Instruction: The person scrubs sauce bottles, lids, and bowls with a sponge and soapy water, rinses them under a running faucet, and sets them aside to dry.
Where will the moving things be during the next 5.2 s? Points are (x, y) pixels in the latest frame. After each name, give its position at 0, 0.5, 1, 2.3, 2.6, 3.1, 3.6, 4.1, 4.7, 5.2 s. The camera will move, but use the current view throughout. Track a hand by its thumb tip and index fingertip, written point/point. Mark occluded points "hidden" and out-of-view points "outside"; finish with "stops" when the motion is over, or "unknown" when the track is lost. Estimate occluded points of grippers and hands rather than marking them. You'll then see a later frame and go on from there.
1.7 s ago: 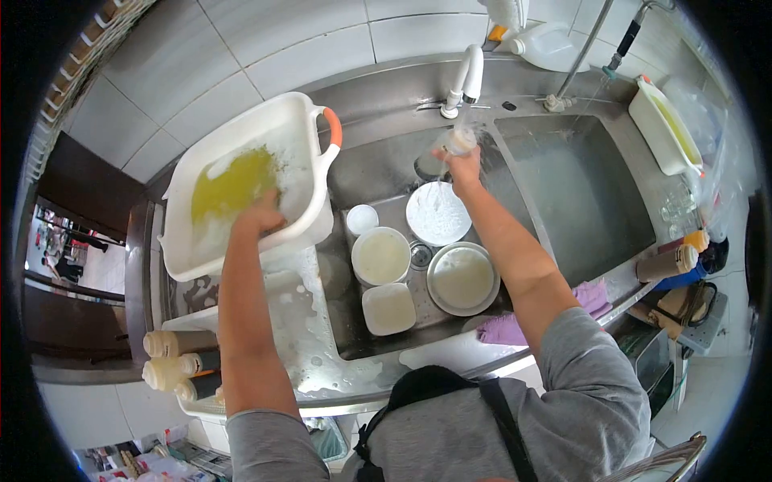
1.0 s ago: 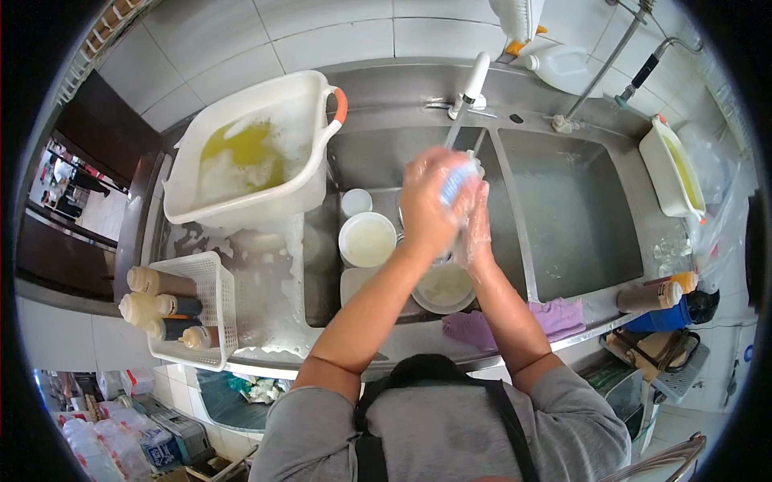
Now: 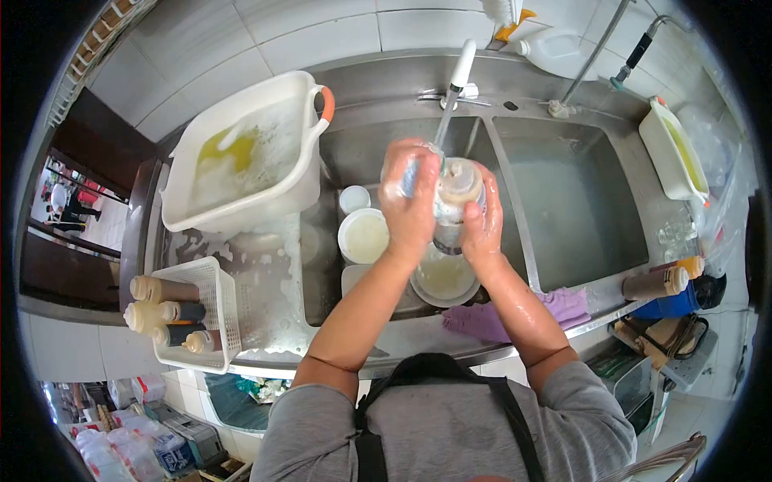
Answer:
wide clear squeeze bottle with dark sauce: (456, 207) (470, 185) (455, 184) (461, 162) (449, 137) (459, 157) (456, 119) (446, 121) (442, 131) (452, 163)
translucent nozzle cap: (458, 180) (479, 149) (474, 160) (466, 149) (471, 114) (478, 115) (473, 110) (450, 107) (441, 128) (455, 155)
blue and green sponge: (413, 177) (449, 225) (441, 196) (415, 230) (245, 128) (223, 167) stops
left hand: (432, 158)/(432, 151) (481, 230)/(438, 186) (460, 202)/(470, 185) (402, 180)/(412, 188) (311, 89)/(311, 76) (491, 109)/(488, 124) (483, 151)/(473, 130) (454, 118)/(445, 107) (434, 135)/(431, 118) (463, 163)/(458, 138)
right hand: (468, 199)/(469, 161) (484, 166)/(474, 151) (482, 203)/(468, 169) (427, 168)/(477, 129) (450, 113)/(467, 110) (482, 122)/(456, 122) (470, 124)/(459, 112) (439, 124)/(444, 95) (444, 139)/(441, 108) (446, 177)/(451, 141)

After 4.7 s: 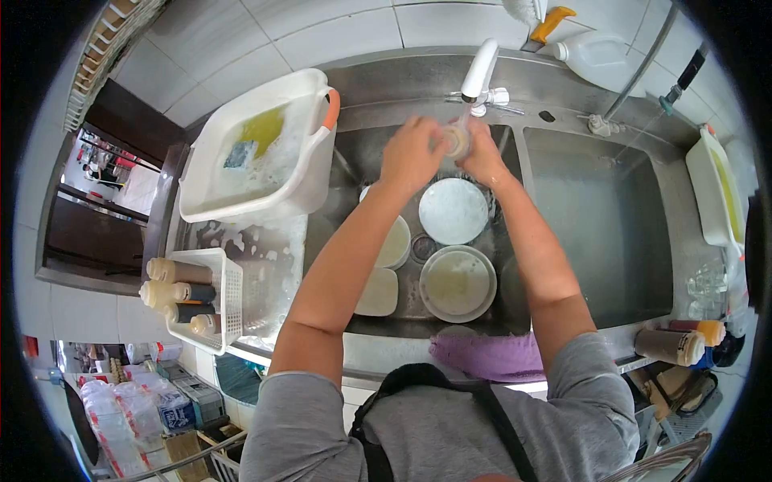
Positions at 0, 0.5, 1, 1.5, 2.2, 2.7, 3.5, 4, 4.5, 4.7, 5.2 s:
wide clear squeeze bottle with dark sauce: (456, 143) (461, 182) (565, 273) (627, 353) (627, 350) (627, 350) (627, 350) (627, 350) (621, 352) (629, 354) (630, 351)
translucent nozzle cap: (452, 141) (458, 177) (461, 154) (458, 153) (453, 126) (461, 273) (484, 277) (476, 299) (479, 312) (478, 316) (465, 317)
blue and green sponge: (240, 154) (240, 154) (240, 154) (240, 154) (240, 154) (240, 154) (280, 149) (501, 311) (513, 324) (511, 326) (493, 322)
left hand: (441, 150)/(441, 130) (466, 187)/(463, 157) (442, 133)/(459, 137) (460, 135)/(463, 136) (453, 115)/(465, 117) (381, 163)/(381, 148) (279, 138)/(268, 128) (477, 300)/(472, 276) (482, 320)/(482, 297) (481, 326)/(481, 303) (468, 325)/(467, 303)
right hand: (458, 152)/(456, 118) (454, 196)/(463, 157) (551, 284)/(592, 256) (623, 347)/(652, 351) (572, 365)/(588, 355) (463, 270)/(464, 254) (472, 289)/(503, 261) (550, 339)/(590, 332) (615, 347)/(645, 349) (624, 348)/(659, 349) (618, 347)/(643, 354)

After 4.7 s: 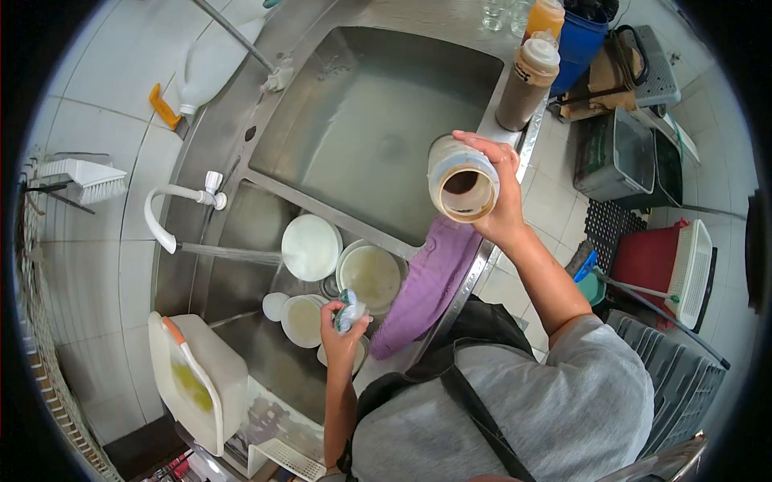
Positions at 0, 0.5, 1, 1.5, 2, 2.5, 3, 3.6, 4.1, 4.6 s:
wide clear squeeze bottle with dark sauce: (462, 180) (498, 148) (494, 153) stops
translucent nozzle cap: (355, 313) (356, 320) (337, 302) (274, 306) (272, 316) (257, 325) (254, 322) (250, 334) (229, 356) (225, 309)
blue and green sponge: (347, 312) (350, 318) (335, 301) (288, 314) (283, 320) (292, 315) (236, 336) (242, 323) (263, 312) (246, 313)
left hand: (365, 315)/(344, 305) (365, 321)/(345, 312) (347, 307)/(320, 296) (289, 333)/(271, 320) (277, 330)/(266, 328) (277, 332)/(265, 320) (217, 371)/(211, 355) (229, 351)/(222, 349) (219, 353)/(233, 346) (251, 355)/(238, 362)
right hand: (446, 187)/(468, 139) (479, 166)/(507, 133) (349, 304)/(336, 275) (262, 288)/(260, 293) (249, 308)/(262, 311) (233, 317)/(251, 316) (237, 309)/(241, 310) (236, 335)/(234, 322) (226, 365)/(216, 337) (232, 330)/(236, 321)

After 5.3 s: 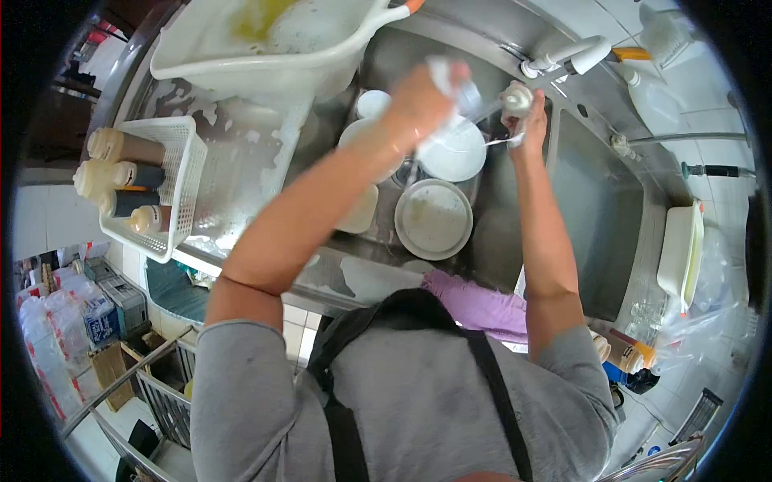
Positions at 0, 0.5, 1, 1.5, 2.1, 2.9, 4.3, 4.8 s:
translucent nozzle cap: (516, 99) (530, 86) (527, 103) (521, 111) (563, 232) (554, 240) (579, 274) (614, 378)
blue and green sponge: (456, 87) outside stops
left hand: (467, 66)/(453, 83) (543, 76)/(550, 79) (540, 107)/(536, 115) (537, 91)/(539, 91) (569, 82)/(567, 79) (595, 161)/(600, 159) (565, 268)/(579, 265) (597, 362)/(603, 360)
right hand: (532, 89)/(511, 85) (520, 83)/(504, 75) (491, 104)/(498, 93) (504, 126)/(520, 101) (541, 222)/(558, 220) (532, 244)/(541, 234) (588, 340)/(603, 347) (590, 340)/(603, 348)

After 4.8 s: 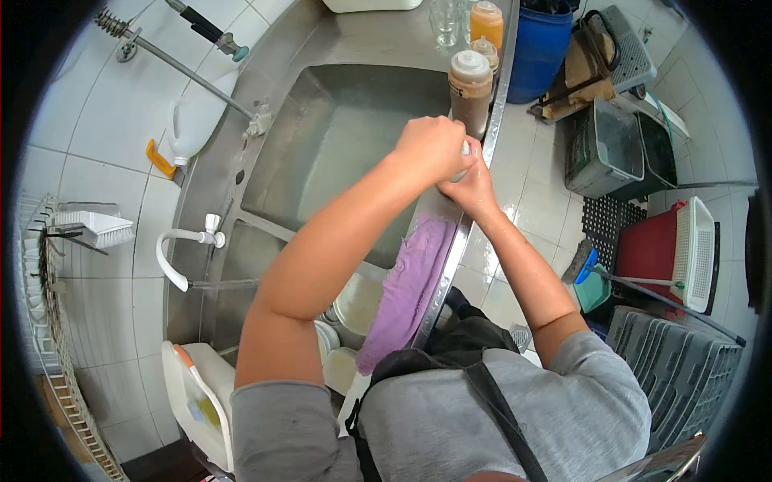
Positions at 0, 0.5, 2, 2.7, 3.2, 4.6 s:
blue and green sponge: (197, 410) (197, 410) (197, 410) (197, 410) (204, 393) (240, 391)
small squeeze bottle with reddish-brown sauce: hidden hidden outside (267, 370) (297, 332) (224, 368)
left hand: (458, 163)/(465, 141) (456, 166)/(468, 143) outside (187, 435)/(180, 420) (209, 396)/(207, 391) (226, 389)/(220, 368)
right hand: (433, 174)/(454, 137) (432, 175)/(454, 139) (323, 236)/(333, 202) (266, 412)/(255, 391) (272, 382)/(271, 357) (204, 368)/(204, 361)

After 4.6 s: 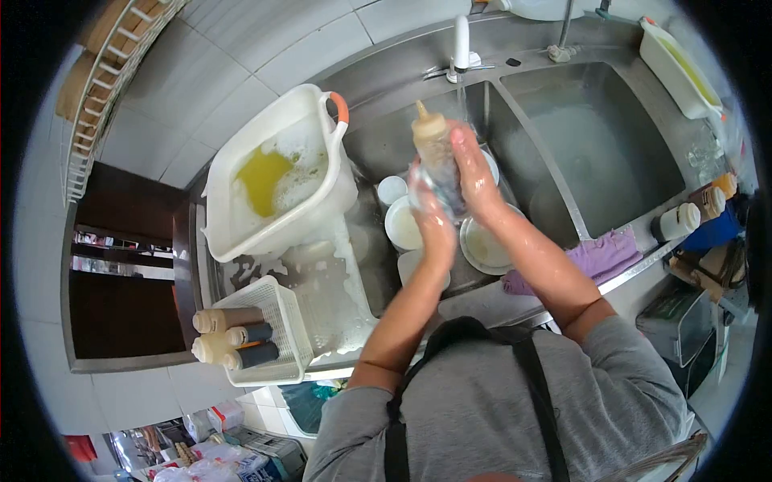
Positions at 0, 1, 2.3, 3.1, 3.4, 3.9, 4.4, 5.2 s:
blue and green sponge: (426, 193) (444, 171) (424, 172) (458, 187) (359, 171) (271, 138) stops
small squeeze bottle with reddish-brown sauce: (437, 157) (448, 153) (450, 164) (434, 213) (472, 121) (473, 89) (478, 111) (485, 89)
left hand: (425, 174)/(424, 152) (473, 157)/(453, 124) (426, 151)/(433, 141) (434, 182)/(444, 177) (348, 152)/(349, 153) (459, 81)/(452, 96) (494, 90)/(487, 83) (451, 81)/(461, 86)
right hand: (456, 131)/(434, 127) (466, 159)/(451, 132) (437, 183)/(448, 160) (425, 224)/(431, 184) (442, 136)/(457, 112) (459, 79)/(460, 83) (461, 97)/(468, 84) (488, 72)/(502, 66)

